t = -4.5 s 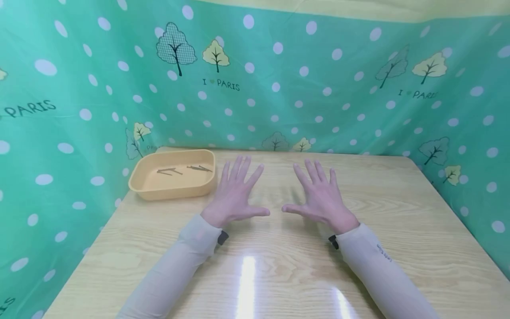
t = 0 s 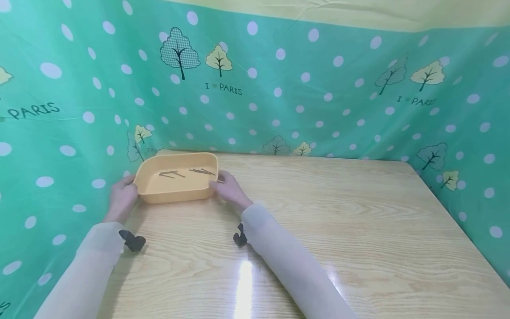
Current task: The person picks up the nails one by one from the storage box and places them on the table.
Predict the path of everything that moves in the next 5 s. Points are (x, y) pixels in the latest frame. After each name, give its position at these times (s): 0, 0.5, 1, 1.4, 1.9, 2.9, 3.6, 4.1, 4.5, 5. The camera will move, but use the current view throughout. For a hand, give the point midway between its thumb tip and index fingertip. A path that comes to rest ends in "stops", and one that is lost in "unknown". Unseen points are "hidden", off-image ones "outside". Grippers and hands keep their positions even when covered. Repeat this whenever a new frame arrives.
orange plastic storage box: (177, 177) (180, 177) (186, 177) (189, 177) (193, 177) (201, 176) (208, 177) (212, 177) (216, 176) (219, 176)
right hand: (209, 177) (213, 177) (217, 179) (221, 178) (226, 178) (234, 178) (240, 178) (244, 178) (248, 178) (252, 178)

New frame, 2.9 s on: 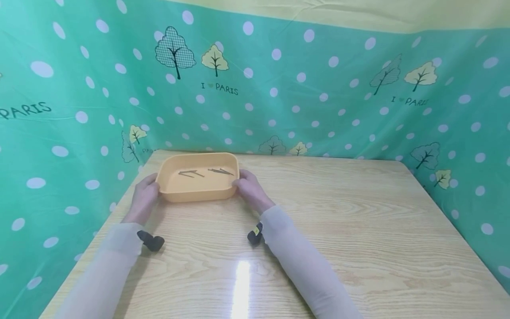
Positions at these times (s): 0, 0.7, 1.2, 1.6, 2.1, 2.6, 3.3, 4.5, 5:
orange plastic storage box: (198, 176) (204, 177) (208, 177) (212, 177) (215, 177) (220, 177) (223, 177) (232, 178) (235, 178)
left hand: (150, 179) (157, 180) (159, 178) (164, 179) (167, 178) (172, 178) (177, 178) (185, 178) (189, 179)
right hand: (230, 178) (237, 178) (241, 178) (245, 179) (248, 178) (252, 179) (256, 179) (265, 180) (267, 180)

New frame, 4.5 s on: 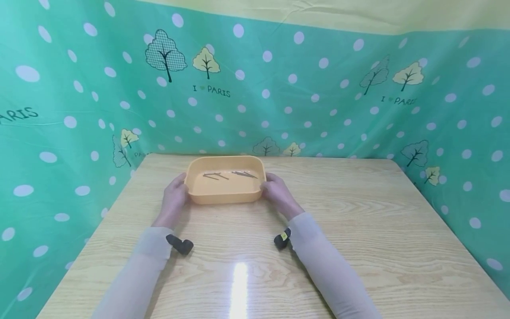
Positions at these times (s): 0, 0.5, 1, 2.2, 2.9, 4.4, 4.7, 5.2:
orange plastic storage box: (226, 180) (228, 180) (232, 179) (240, 180) (244, 181) (250, 182) (251, 182) (254, 183)
left hand: (178, 181) (182, 182) (185, 182) (195, 182) (199, 182) (205, 182) stops
right hand: (258, 181) (261, 181) (264, 182) (273, 183) (277, 184) (283, 185) stops

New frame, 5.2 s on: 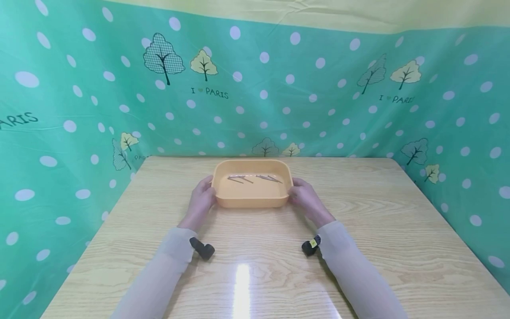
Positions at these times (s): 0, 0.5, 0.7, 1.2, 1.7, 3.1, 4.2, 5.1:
right hand: (286, 187) (288, 187) (288, 187) (289, 187) (292, 165) (255, 174) unknown

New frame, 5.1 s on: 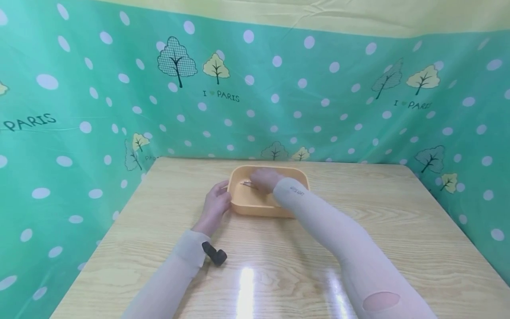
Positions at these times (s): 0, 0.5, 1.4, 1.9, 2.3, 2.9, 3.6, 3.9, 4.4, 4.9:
dark metal nail: hidden hidden hidden (295, 172) (305, 173) hidden hidden hidden hidden hidden
right hand: (253, 187) (257, 179) (274, 173) (291, 173) (302, 175) (316, 177) (328, 183) (330, 186) (330, 191) (325, 196)

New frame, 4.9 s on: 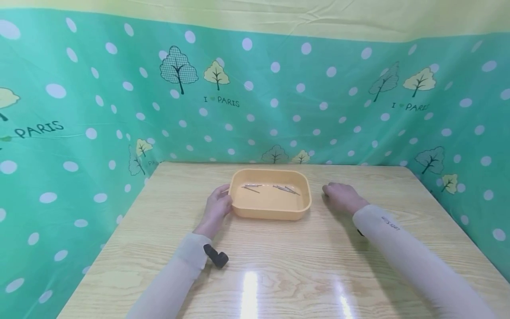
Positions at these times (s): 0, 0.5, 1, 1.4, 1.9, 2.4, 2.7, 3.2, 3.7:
right hand: (325, 197) (325, 198) (325, 198) (327, 195) (327, 177) (316, 172) (310, 173) (292, 173) (276, 179)

